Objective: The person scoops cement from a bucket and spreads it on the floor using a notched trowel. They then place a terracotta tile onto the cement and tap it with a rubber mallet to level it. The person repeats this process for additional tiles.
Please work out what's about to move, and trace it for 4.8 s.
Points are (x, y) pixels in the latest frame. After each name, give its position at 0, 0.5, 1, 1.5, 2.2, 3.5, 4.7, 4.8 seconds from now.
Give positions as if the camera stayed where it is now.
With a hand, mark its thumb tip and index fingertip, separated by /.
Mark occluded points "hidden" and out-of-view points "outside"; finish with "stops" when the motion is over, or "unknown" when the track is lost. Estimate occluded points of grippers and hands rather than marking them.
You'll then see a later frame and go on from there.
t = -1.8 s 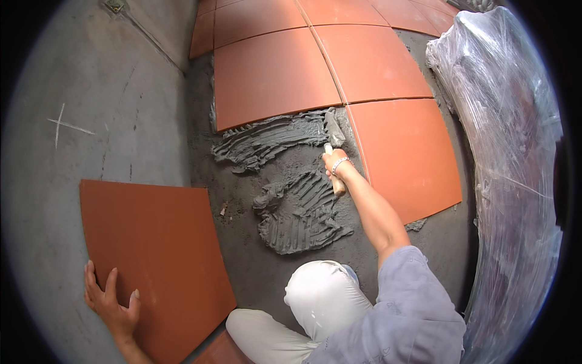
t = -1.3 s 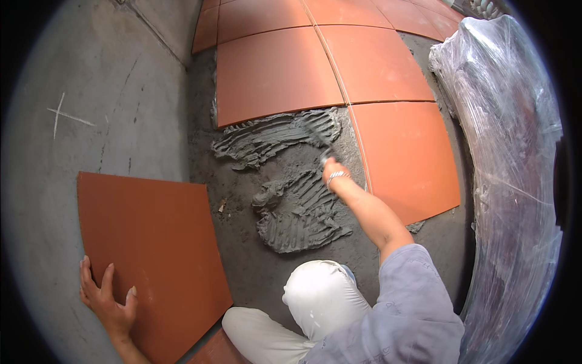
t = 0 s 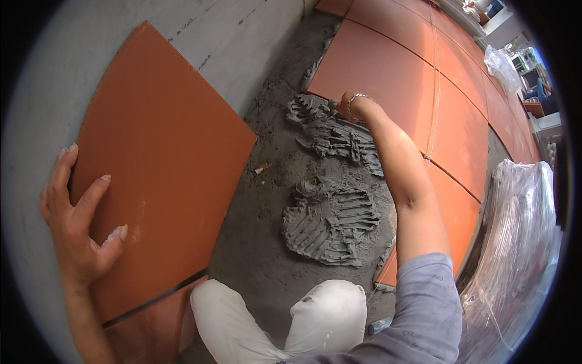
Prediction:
notched trowel with wooden handle: (335, 108) (383, 124) (416, 152) (420, 174) (359, 157) (307, 140) (355, 212) (323, 218)
left hand: (106, 230)/(95, 184) (100, 229)/(92, 180) (98, 227)/(91, 178) (96, 226)/(91, 176) (106, 221)/(95, 176) (112, 227)/(100, 185) (106, 220)/(97, 175) (103, 216)/(96, 172)
right hand: (335, 104)/(349, 111) (388, 122)/(399, 130) (424, 149)/(430, 159) (427, 179)/(430, 190) (349, 163)/(346, 175) (300, 161)/(306, 159) (346, 233)/(354, 233) (322, 242)/(332, 241)

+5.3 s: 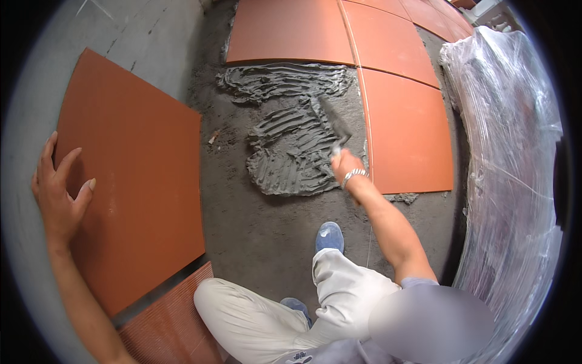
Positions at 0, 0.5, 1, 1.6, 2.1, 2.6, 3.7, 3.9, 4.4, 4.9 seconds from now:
notched trowel with wooden handle: (337, 136) (343, 142) (356, 145) (352, 201) (307, 194) (289, 197) (280, 104) (266, 132) (283, 172) (308, 188)
left hand: (76, 185)/(69, 153) (75, 182)/(68, 152) (75, 181)/(67, 151) (74, 174)/(66, 147) (78, 172)/(70, 144) (81, 171)/(73, 141) (93, 183)/(76, 156) (96, 181)/(77, 153) (91, 172)/(78, 141) (80, 175)/(72, 147)
right hand: (330, 161)/(339, 160) (336, 151)/(343, 153) (344, 147)/(344, 157) (346, 211)/(352, 214) (314, 221)/(321, 215) (305, 217)/(309, 210) (287, 108)/(294, 122) (273, 134)/(281, 147) (295, 179)/(310, 173) (318, 205)/(332, 201)

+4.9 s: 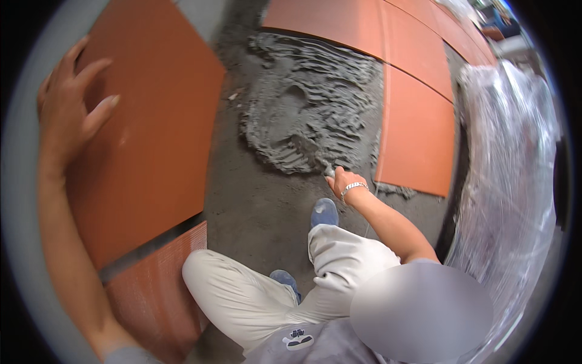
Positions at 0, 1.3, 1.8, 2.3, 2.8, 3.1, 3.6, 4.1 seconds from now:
notched trowel with wooden handle: (320, 162) (361, 147) (300, 124) (288, 99) (316, 94) (355, 103) (369, 100) (368, 87)
left hand: (95, 97)/(95, 63) (99, 103)/(97, 67) (101, 106)/(98, 69) (101, 111)/(98, 72) (98, 111)/(97, 72) (94, 111)/(94, 71) stops
right hand: (328, 180)/(340, 180) (360, 150)/(356, 161) (301, 124)/(295, 138) (291, 106)/(299, 113) (314, 106)/(321, 112) (352, 109)/(356, 117) (366, 104)/(362, 115) (361, 109)/(370, 109)

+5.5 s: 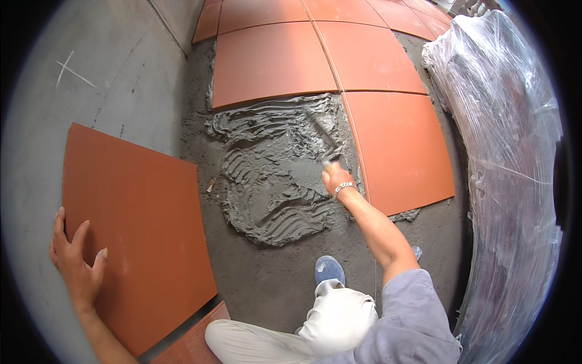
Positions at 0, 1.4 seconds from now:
notched trowel with wooden handle: (327, 150) (269, 228)
right hand: (325, 174)/(334, 171) (295, 238)/(299, 237)

